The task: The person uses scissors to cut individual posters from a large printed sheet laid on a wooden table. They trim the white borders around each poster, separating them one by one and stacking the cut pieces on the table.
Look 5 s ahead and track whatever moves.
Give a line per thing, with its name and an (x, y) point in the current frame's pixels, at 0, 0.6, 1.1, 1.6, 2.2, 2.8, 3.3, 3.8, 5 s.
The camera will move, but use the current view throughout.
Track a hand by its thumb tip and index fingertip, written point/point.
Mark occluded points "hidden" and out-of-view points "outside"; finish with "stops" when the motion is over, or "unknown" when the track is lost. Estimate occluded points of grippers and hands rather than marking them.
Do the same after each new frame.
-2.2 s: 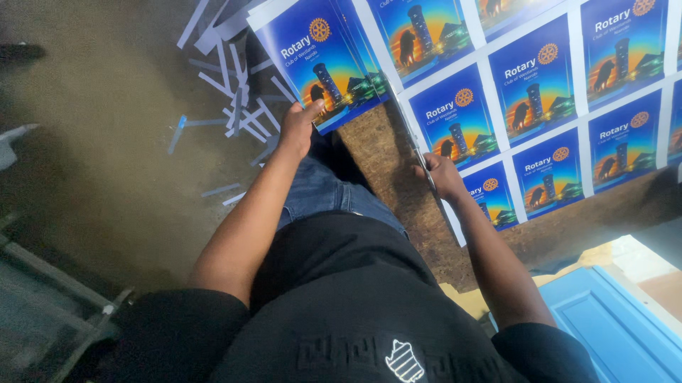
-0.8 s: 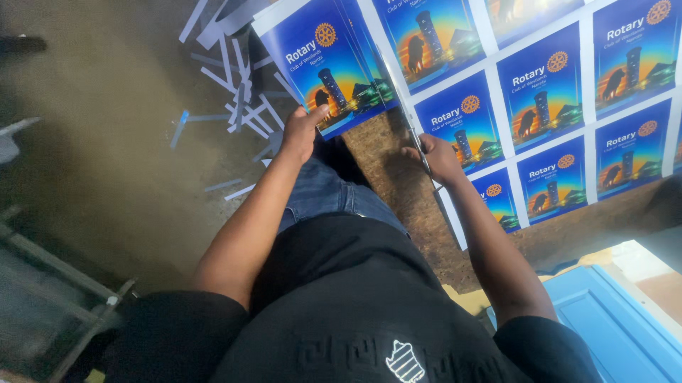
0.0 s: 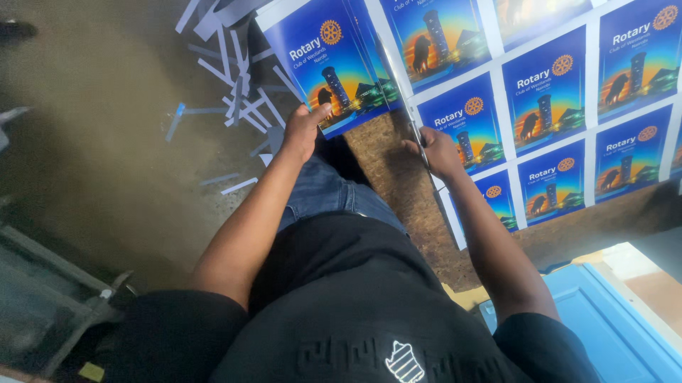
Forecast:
large metal scissors: (415, 130) (411, 121) (406, 108) (405, 106) (402, 97) (395, 83) (395, 79) (392, 72) (393, 69)
right hand: (401, 143)/(416, 147) (398, 135)/(413, 140) (386, 125)/(405, 131) (383, 124)/(405, 131) (381, 116)/(401, 121) (377, 104)/(398, 109) (376, 102)/(400, 108) (373, 95)/(400, 101) (376, 90)/(400, 97)

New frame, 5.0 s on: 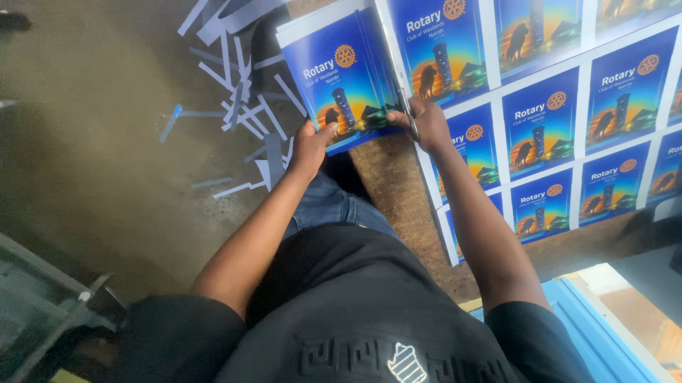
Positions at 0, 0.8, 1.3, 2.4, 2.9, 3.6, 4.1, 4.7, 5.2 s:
large metal scissors: (403, 94) (397, 114) (380, 125) (457, 129) (552, 222) (508, 237) (494, 240) (497, 241) (501, 239)
stack of cut Rotary posters: (341, 83) outside outside hidden hidden hidden hidden hidden hidden
large printed sheet of Rotary posters: (540, 122) (540, 122) (540, 122) (540, 122) (549, 136) (521, 161) (502, 146) (509, 154) (516, 170)
right hand: (386, 113)/(407, 120) (390, 141)/(411, 147) (375, 150)/(388, 160) (444, 161)/(456, 162) (528, 239)/(540, 242) (490, 258)/(511, 253) (476, 261)/(488, 264) (477, 261)/(488, 266) (479, 263)/(489, 260)

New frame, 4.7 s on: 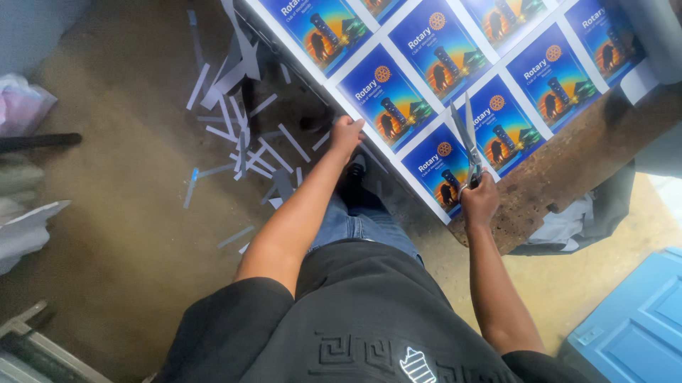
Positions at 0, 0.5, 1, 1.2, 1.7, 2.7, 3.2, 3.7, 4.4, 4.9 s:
large metal scissors: (471, 150) (477, 150) (476, 150) (479, 151) (480, 148) (461, 165) (492, 236) (482, 247) (471, 247) (467, 244)
large printed sheet of Rotary posters: (448, 74) (447, 70) (446, 66) (447, 66) (441, 70) (480, 94) (487, 111) (497, 133) (498, 145) (498, 145)
left hand: (364, 121)/(356, 121) (299, 57)/(296, 55) (296, 34)/(294, 40) (297, 34)/(291, 38) (323, 74)/(313, 73) (418, 187)/(407, 188) (430, 210)/(424, 212) (437, 218)/(434, 221) stops
right hand: (464, 181)/(476, 181) (469, 185)/(478, 178) (463, 177)/(476, 176) (465, 177)/(475, 178) (464, 176)/(477, 178) (476, 194)/(484, 187) (508, 265)/(517, 264) (497, 275)/(503, 271) (476, 271)/(482, 266) (475, 269)/(483, 267)

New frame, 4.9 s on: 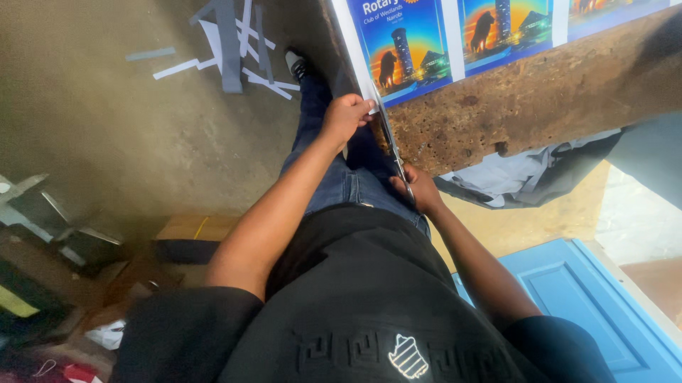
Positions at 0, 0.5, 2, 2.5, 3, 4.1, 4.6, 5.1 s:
large metal scissors: (394, 149) (394, 148) (386, 132) (384, 120) (381, 108) (374, 96) (371, 81) (370, 73)
right hand: (389, 180)/(399, 181) (390, 178)/(400, 181) (384, 166)/(393, 172) (380, 153)/(389, 158) (375, 141)/(384, 145) (364, 125)/(375, 133) (361, 109)/(372, 113) (363, 98)/(371, 102)

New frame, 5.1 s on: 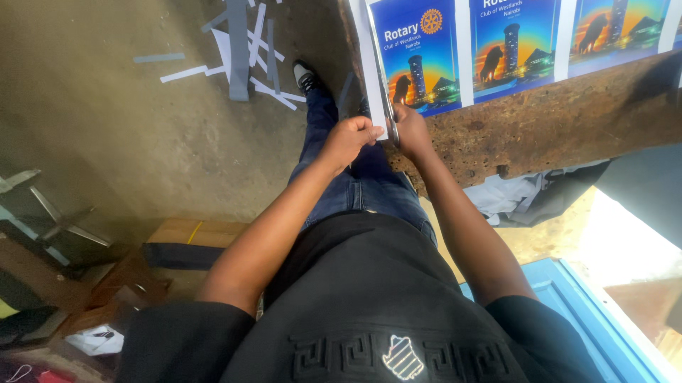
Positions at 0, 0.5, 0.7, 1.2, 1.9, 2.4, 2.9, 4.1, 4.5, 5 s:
large metal scissors: (387, 96) (385, 91) (384, 89) (396, 125) (381, 75) (377, 62) (378, 62) (375, 49) (370, 27) (365, 2)
white paper border strip: (371, 74) (370, 74) (362, 75) (252, 75) hidden hidden hidden hidden hidden hidden
left hand: (383, 129)/(376, 136) (384, 133)/(376, 139) (378, 130)/(373, 136) (312, 96)/(304, 91) outside outside/(357, 2) outside/(357, 1) outside/(353, 5) stops
right hand: (378, 119)/(386, 122) (376, 117)/(386, 122) (378, 121)/(386, 122) (396, 164)/(409, 162) (378, 111)/(382, 116) (373, 97)/(380, 106) (374, 97)/(385, 107) (367, 80)/(378, 87) (358, 63)/(368, 70) (361, 43)/(366, 48)

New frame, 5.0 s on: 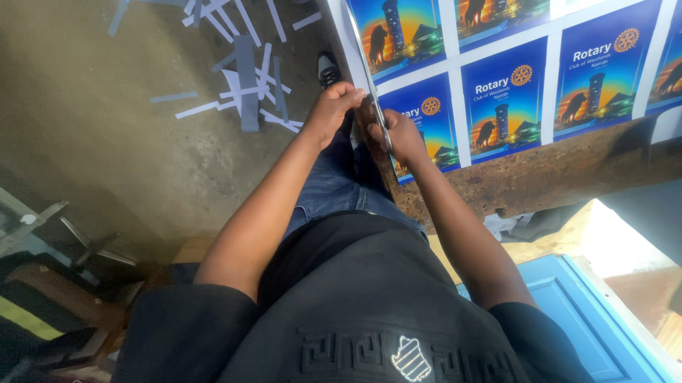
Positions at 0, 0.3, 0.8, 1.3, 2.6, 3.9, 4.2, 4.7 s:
large metal scissors: (374, 96) (372, 92) (368, 80) (365, 71) (359, 47) (395, 179) (410, 210) (418, 220)
left hand: (367, 90)/(361, 96) (366, 91)/(359, 97) (363, 90)/(356, 97) (364, 88)/(356, 96) (358, 92)/(353, 100) (306, 118)/(309, 113) (337, 149)/(336, 141) (362, 150)/(362, 142)
right hand: (372, 129)/(377, 132) (368, 125)/(376, 128) (363, 109)/(370, 113) (362, 95)/(365, 100) (354, 72)/(360, 77) (397, 202)/(407, 199) (401, 225)/(413, 230) (400, 241)/(404, 243)

